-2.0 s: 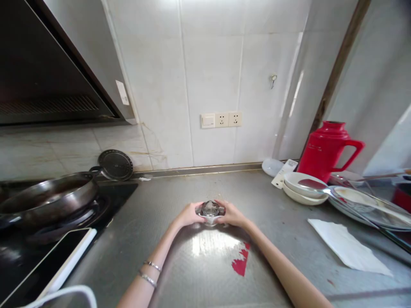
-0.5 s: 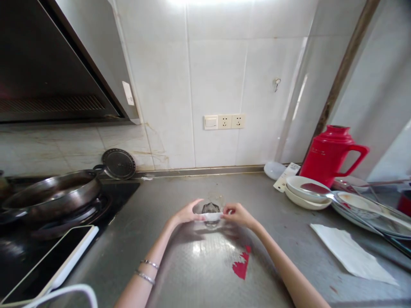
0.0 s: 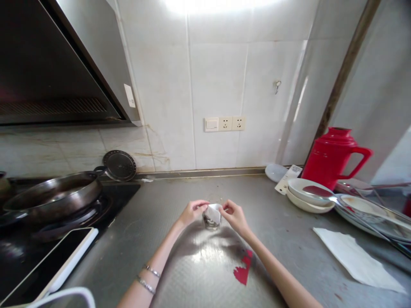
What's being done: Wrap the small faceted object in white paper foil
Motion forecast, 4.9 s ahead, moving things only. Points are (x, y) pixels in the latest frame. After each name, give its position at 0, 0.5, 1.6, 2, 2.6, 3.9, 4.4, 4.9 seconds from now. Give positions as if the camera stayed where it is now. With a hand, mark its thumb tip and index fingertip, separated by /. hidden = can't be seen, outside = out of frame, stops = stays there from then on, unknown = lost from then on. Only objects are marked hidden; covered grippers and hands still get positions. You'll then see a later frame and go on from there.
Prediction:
small faceted glass dish: (211, 220) (211, 220) hidden hidden (208, 202) (204, 194) stops
small piece of white paper foil: (213, 212) (213, 207) (212, 213) (211, 213) (210, 200) (203, 193) stops
right hand: (219, 207)/(223, 212) (216, 210)/(215, 205) (218, 215)/(210, 212) (218, 221)/(210, 219) (221, 211)/(208, 203) (211, 205)/(202, 202) (206, 203)/(198, 201) (204, 198)/(205, 203)

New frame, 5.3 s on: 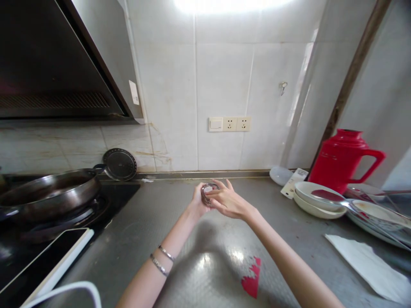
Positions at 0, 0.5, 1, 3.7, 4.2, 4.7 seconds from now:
right hand: (211, 200)/(206, 205) (210, 198)/(207, 206) (209, 196)/(210, 207) (206, 196)/(202, 194) (206, 199)/(200, 194) (202, 200)/(206, 203)

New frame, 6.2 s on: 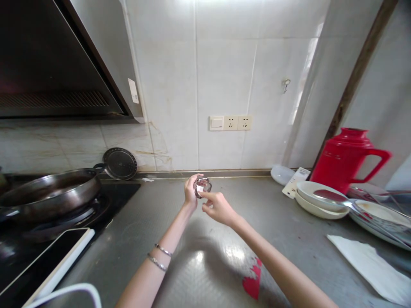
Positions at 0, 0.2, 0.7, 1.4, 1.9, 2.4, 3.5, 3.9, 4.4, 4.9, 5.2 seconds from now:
small faceted glass dish: (203, 187) (202, 187) (202, 187) (204, 185) (206, 181) (203, 184) (198, 187) (198, 183) (208, 179) stops
small piece of white paper foil: (200, 189) (198, 189) (202, 189) (204, 188) (208, 184) (204, 184) (199, 185) (202, 186) (211, 180) (210, 181) (210, 184)
left hand: (196, 176)/(202, 175) (195, 177)/(202, 176) (199, 176)/(205, 178) (199, 171)/(209, 173) (203, 176)/(209, 174) (199, 173)/(211, 179) (195, 175)/(205, 186) (192, 171)/(204, 172) (206, 175)/(213, 174) (200, 171)/(213, 178) (201, 172)/(210, 177)
right hand: (206, 207)/(195, 198) (204, 208)/(194, 199) (205, 202)/(199, 197) (208, 196)/(206, 196) (206, 196)/(203, 191) (217, 197)/(206, 192) (207, 196)/(201, 193) (203, 196)/(200, 193) (208, 190)/(203, 185) (220, 191)/(211, 188) (212, 196)/(205, 193)

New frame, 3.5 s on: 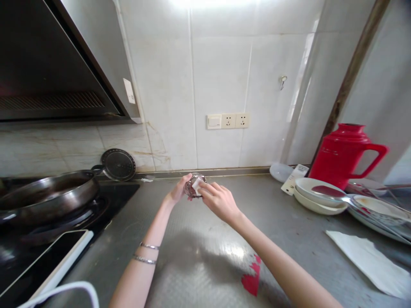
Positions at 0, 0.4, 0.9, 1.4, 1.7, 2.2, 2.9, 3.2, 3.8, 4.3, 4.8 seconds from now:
small faceted glass dish: (196, 187) (196, 183) (206, 178) (205, 181) (205, 181) (202, 176) (205, 178) (204, 176) (205, 178) (204, 179) (210, 176)
small piece of white paper foil: (197, 184) (200, 185) (208, 179) (208, 180) (208, 183) (202, 178) (210, 180) (208, 178) (203, 181) (202, 183) (209, 182)
left hand: (193, 174)/(203, 185) (189, 170)/(202, 171) (204, 174)/(211, 173) (198, 170)/(211, 177) (199, 171)/(208, 176) (196, 169)/(204, 173) (206, 176)/(201, 162) (203, 171)/(201, 166) (200, 169)/(203, 169) (198, 168)/(208, 174) (210, 176)/(208, 165)
right hand: (205, 195)/(199, 193) (202, 195)/(199, 192) (205, 189)/(200, 184) (218, 189)/(209, 187) (210, 195)/(203, 192) (209, 192)/(201, 185) (206, 184)/(207, 188) (205, 191)/(203, 182) (208, 195)/(206, 194) (207, 194)/(205, 191) (208, 188)/(213, 197)

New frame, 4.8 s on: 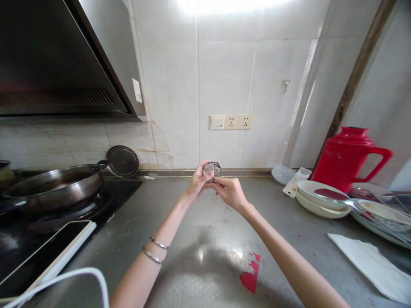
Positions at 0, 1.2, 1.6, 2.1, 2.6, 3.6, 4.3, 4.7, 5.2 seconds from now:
small faceted glass dish: (211, 172) (204, 174) (205, 176) (207, 178) (208, 174) (204, 174) (206, 182) (203, 180) (208, 176)
small piece of white paper foil: (211, 178) (201, 178) (204, 179) (206, 181) (211, 180) (206, 178) (206, 183) (203, 182) (206, 177)
left hand: (212, 171)/(210, 163) (198, 165)/(206, 172) (201, 165)/(210, 174) (203, 166)/(211, 173) (207, 171)/(211, 165) (201, 167)/(206, 175) (204, 169)/(209, 185) (195, 160)/(207, 164) (200, 165)/(210, 164)
right hand: (209, 183)/(214, 193) (209, 196)/(198, 184) (212, 192)/(204, 184) (207, 191)/(205, 187) (208, 185)/(211, 189) (208, 196)/(197, 182) (215, 188)/(210, 187) (209, 189)/(206, 189) (207, 191)/(205, 190)

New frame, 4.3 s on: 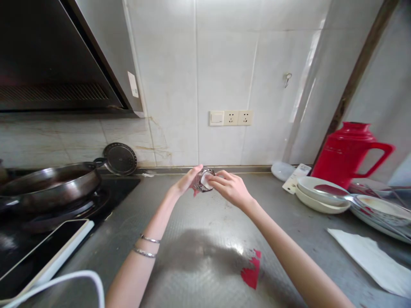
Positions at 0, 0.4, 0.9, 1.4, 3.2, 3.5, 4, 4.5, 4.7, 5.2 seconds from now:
left hand: (203, 165)/(209, 182) (193, 157)/(206, 161) (199, 161)/(209, 161) (198, 160)/(209, 168) unknown
right hand: (215, 185)/(209, 185) (208, 186)/(205, 186) (207, 188)/(205, 187) (213, 189)/(202, 180) (208, 182)/(206, 186) (211, 191)/(201, 187) (214, 193)/(202, 184) (206, 196)/(199, 186) (212, 194)/(204, 187) (212, 190)/(209, 190)

